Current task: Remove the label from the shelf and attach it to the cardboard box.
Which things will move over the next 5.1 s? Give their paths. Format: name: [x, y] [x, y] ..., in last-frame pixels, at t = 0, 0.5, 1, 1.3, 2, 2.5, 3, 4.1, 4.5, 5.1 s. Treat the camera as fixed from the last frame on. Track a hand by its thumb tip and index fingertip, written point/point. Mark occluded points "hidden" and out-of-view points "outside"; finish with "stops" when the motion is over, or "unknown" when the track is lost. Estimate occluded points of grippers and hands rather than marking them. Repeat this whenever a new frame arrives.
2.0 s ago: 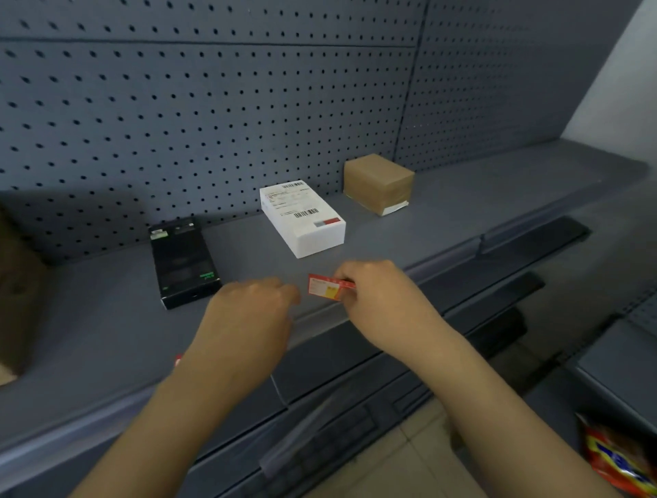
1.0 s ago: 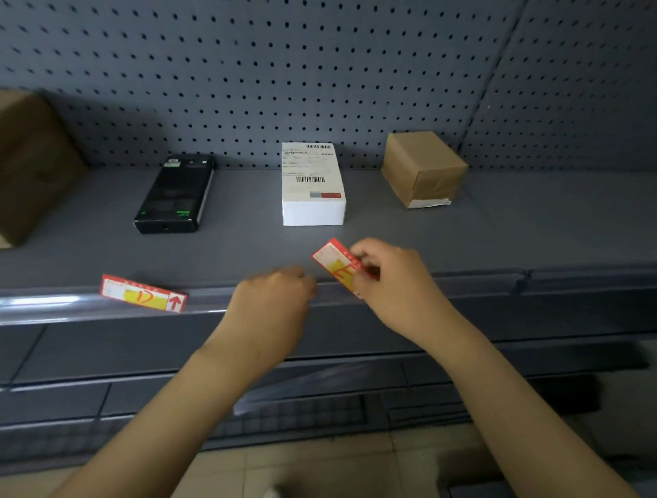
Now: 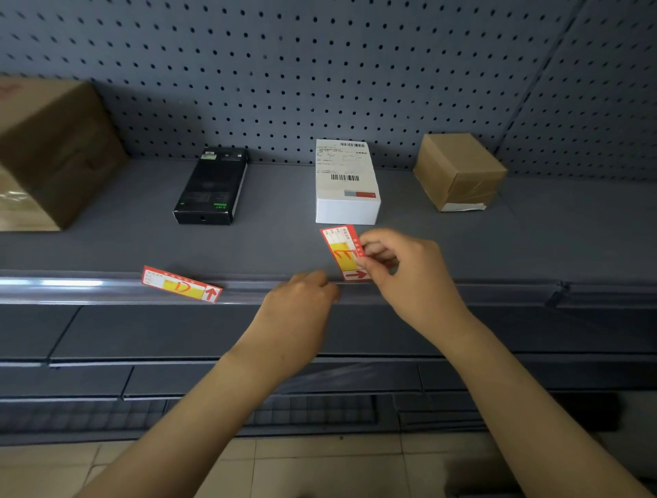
red and yellow label marked E: [346, 253] [344, 284] [331, 277] [346, 284] stops
left hand: [317, 311]/[337, 296] [316, 310]/[341, 285] [263, 310]/[275, 287] [88, 312]/[97, 275] outside outside outside outside outside outside
right hand: [359, 259]/[355, 241] [355, 280]/[346, 272] [334, 279]/[319, 264] [169, 315]/[163, 295] outside outside outside outside outside outside

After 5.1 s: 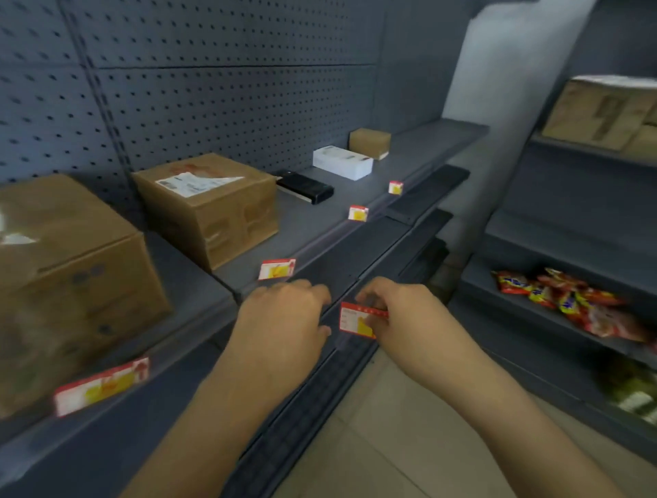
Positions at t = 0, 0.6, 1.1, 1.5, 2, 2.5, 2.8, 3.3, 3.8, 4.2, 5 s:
red and yellow label marked F: [360, 320] [449, 237] [474, 198] [463, 184] [438, 170] [431, 160] [427, 156] [424, 166] [424, 166] [428, 168] [423, 176]
left hand: [339, 314]/[338, 286] [433, 222]/[434, 208] [458, 185]/[454, 177] [453, 177]/[447, 171] [432, 174]/[425, 171] [431, 168]/[425, 167] [431, 171]/[426, 169] [436, 171]/[431, 170] [429, 156]/[421, 148] [426, 160]/[427, 162] [423, 175]/[420, 172]
right hand: [368, 321]/[355, 302] [459, 232]/[449, 229] [482, 193]/[477, 191] [469, 179]/[466, 178] [446, 164]/[441, 165] [435, 154]/[433, 153] [432, 152]/[431, 151] [428, 160]/[424, 159] [432, 164]/[429, 160] [432, 164]/[430, 164] [435, 176]/[435, 173]

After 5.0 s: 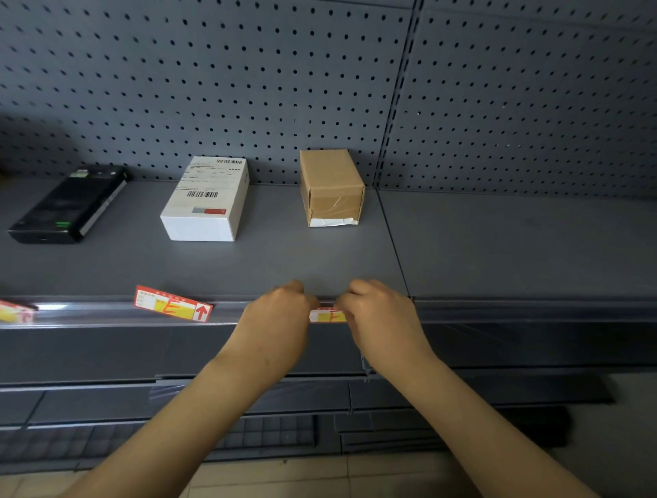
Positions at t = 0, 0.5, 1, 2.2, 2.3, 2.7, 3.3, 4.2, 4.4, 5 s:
red and yellow label marked E: [174, 304] [174, 304] [174, 304] [188, 305] [182, 305] [187, 311] [196, 316] [210, 314] stops
left hand: [298, 315]/[317, 304] [311, 312]/[321, 306] [295, 303]/[308, 299] [141, 298]/[157, 277] [135, 297]/[151, 280] [121, 306]/[137, 303] [118, 330]/[148, 313] outside/[21, 309] outside outside
right hand: [364, 335]/[351, 330] [362, 307]/[339, 301] [384, 299]/[368, 300] [206, 303]/[202, 296] [197, 305]/[200, 298] [212, 321]/[198, 318] [216, 329]/[200, 323] [76, 326]/[57, 313] outside [12, 318]/outside

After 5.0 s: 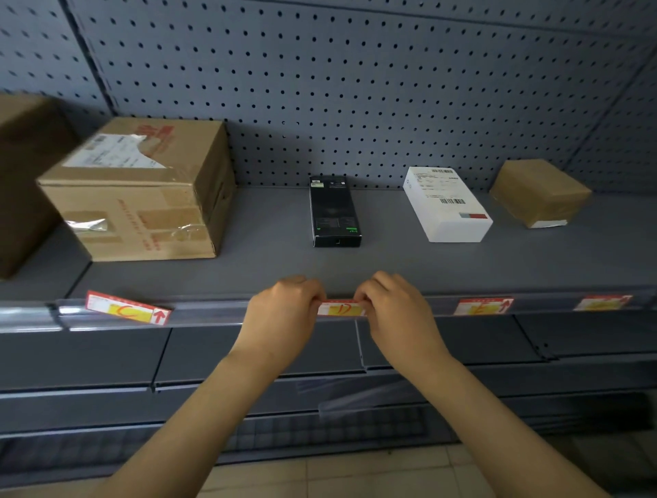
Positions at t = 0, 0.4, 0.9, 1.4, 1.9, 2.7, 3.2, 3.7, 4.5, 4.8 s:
red and yellow label marked C: [127, 308] [127, 308] [127, 308] [127, 308] [139, 311] [147, 320] [135, 318] [150, 318] stops
left hand: [315, 293]/[322, 297] [293, 335]/[310, 325] [288, 344]/[312, 320] [161, 338]/[177, 318] [72, 299]/[89, 299] [64, 344]/[86, 334] [46, 321]/[80, 311] outside outside outside
right hand: [371, 310]/[361, 305] [366, 319]/[356, 311] [367, 329]/[343, 301] [243, 322]/[227, 316] [144, 318]/[142, 308] [166, 323]/[148, 321] [170, 334]/[141, 330] outside outside outside

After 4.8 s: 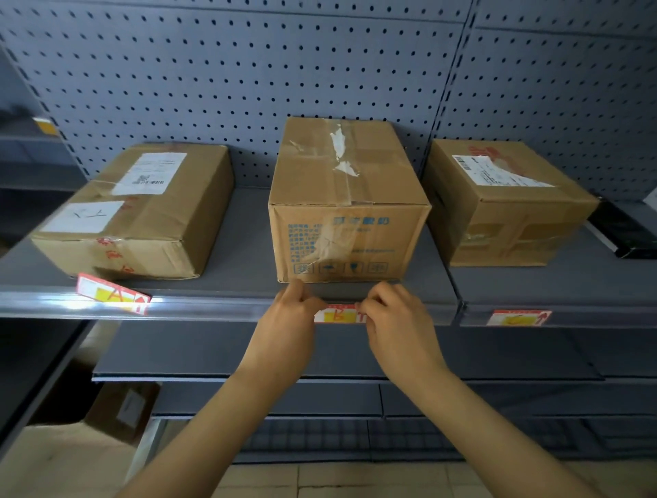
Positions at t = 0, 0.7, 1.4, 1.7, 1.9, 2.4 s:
red and yellow label marked A: [113, 294] [113, 294] [129, 304] [135, 308] stops
left hand: [295, 326]/[320, 312] [137, 325]/[153, 303] [56, 303]/[68, 299] [65, 312]/[77, 308] [60, 315]/[81, 309] [68, 324]/[93, 288]
right hand: [377, 327]/[366, 321] [226, 323]/[211, 319] [140, 307]/[123, 311] [147, 306]/[131, 306] [151, 310]/[133, 308] [143, 308]/[131, 303]

